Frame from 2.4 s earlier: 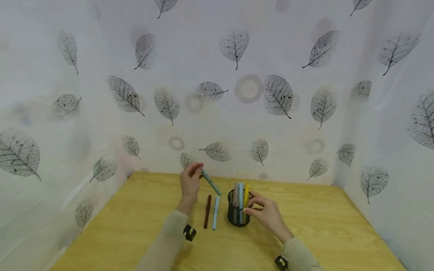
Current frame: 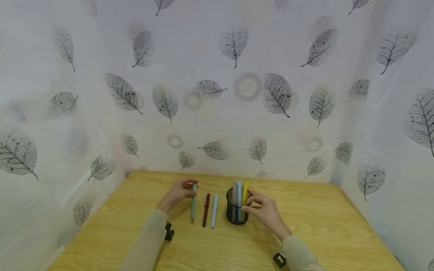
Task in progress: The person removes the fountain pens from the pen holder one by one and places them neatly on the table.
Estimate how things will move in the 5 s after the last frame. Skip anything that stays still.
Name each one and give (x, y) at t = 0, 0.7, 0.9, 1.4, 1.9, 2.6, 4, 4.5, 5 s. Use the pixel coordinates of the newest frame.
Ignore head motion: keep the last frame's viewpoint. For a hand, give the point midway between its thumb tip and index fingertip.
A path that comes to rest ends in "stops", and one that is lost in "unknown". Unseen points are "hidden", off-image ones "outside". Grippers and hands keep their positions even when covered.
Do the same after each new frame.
green fountain pen: (193, 202) (195, 210) (196, 210) (198, 210) (196, 212) (194, 213) (198, 209) stops
left hand: (196, 188) (198, 194) (199, 196) (200, 197) (201, 199) (200, 199) (199, 194) (202, 190) (210, 186)

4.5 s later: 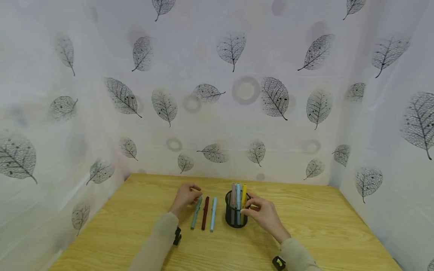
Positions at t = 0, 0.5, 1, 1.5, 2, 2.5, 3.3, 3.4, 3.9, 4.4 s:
left hand: (201, 192) (209, 188) (220, 188) (228, 189) (232, 187) stops

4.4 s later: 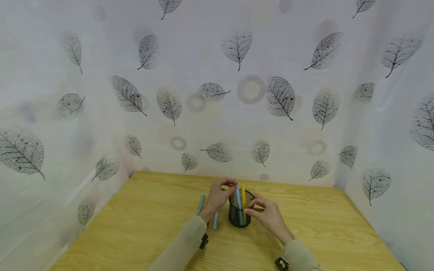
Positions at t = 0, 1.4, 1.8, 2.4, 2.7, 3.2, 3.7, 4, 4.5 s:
pinkish-gray fountain pen: (235, 199) (227, 185) (222, 181) (208, 189) (203, 191) (197, 194) (195, 196) (194, 197) (192, 198)
left hand: (236, 186) (224, 171) (219, 169) (206, 176) (201, 178) (196, 180) (196, 183) (194, 184) (193, 185)

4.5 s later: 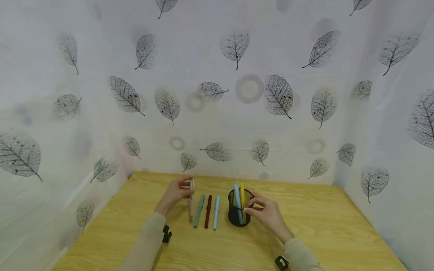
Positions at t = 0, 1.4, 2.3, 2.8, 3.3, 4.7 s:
pinkish-gray fountain pen: (191, 198) (190, 208) stops
left hand: (192, 185) (194, 196) (196, 198) (196, 199) (195, 196) (208, 185)

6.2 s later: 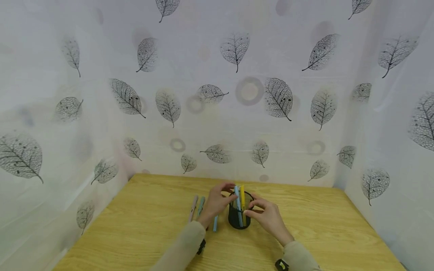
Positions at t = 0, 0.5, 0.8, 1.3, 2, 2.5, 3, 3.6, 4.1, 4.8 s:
light blue fountain pen: (239, 205) (239, 205) (239, 205) (238, 203) (235, 198) (233, 194) (232, 189) (224, 183) (218, 186) (210, 191)
left hand: (236, 190) (239, 190) (239, 189) (237, 186) (234, 182) (232, 178) (230, 174) (221, 169) (215, 172) (210, 177)

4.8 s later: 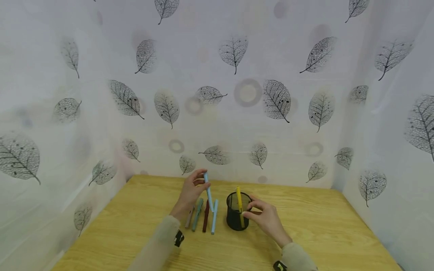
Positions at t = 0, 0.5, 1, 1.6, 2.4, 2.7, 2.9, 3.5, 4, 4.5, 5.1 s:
light blue fountain pen: (209, 192) (204, 192) (201, 195) (195, 198) (186, 201) (184, 204) (183, 207) (184, 209) stops
left hand: (209, 178) (204, 180) (201, 182) (196, 184) (189, 188) (186, 192) (186, 194) (187, 198) stops

